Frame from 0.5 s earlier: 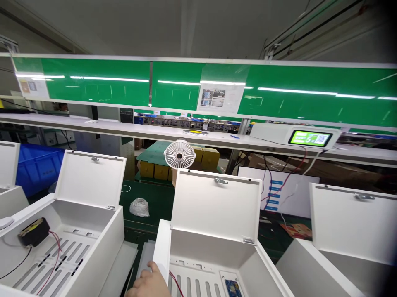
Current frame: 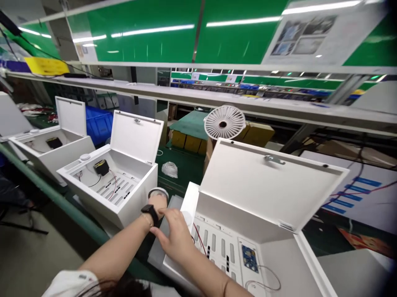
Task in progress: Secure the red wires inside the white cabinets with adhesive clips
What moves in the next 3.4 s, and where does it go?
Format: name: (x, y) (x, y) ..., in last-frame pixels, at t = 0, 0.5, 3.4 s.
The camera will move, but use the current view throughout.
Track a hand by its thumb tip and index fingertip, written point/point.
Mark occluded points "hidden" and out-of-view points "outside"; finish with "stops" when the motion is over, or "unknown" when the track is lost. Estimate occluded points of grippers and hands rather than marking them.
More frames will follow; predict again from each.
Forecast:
right hand: (154, 230)/(158, 214) (162, 213)/(165, 205) (151, 228)/(154, 204)

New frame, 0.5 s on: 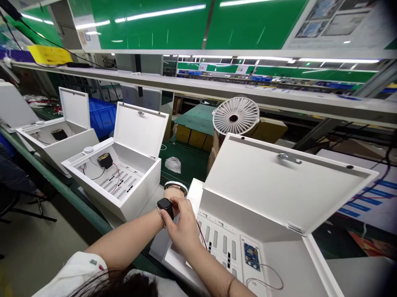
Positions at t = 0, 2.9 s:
left hand: (159, 204)/(175, 199) (163, 207)/(160, 190)
right hand: (166, 209)/(169, 201) (154, 225)/(157, 200)

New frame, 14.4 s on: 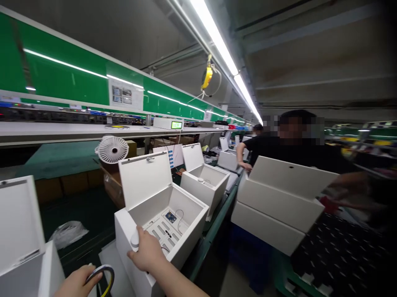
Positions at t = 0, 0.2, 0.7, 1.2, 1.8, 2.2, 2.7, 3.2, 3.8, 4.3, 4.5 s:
roll of tape with yellow core: (99, 282) (93, 292) (91, 296) (91, 293) (91, 294) (91, 294) (91, 294) stops
left hand: (100, 270)/(97, 281) (98, 274)/(94, 285) (97, 276)/(92, 288) stops
right hand: (129, 254)/(138, 228) (128, 252)/(137, 226) (128, 250)/(137, 224) (127, 251)/(136, 225) (127, 252)/(136, 226) (128, 251)/(136, 226) (128, 251)/(136, 226) (128, 249)/(136, 227) (132, 267)/(134, 231) (131, 263)/(134, 231) (131, 263)/(134, 231)

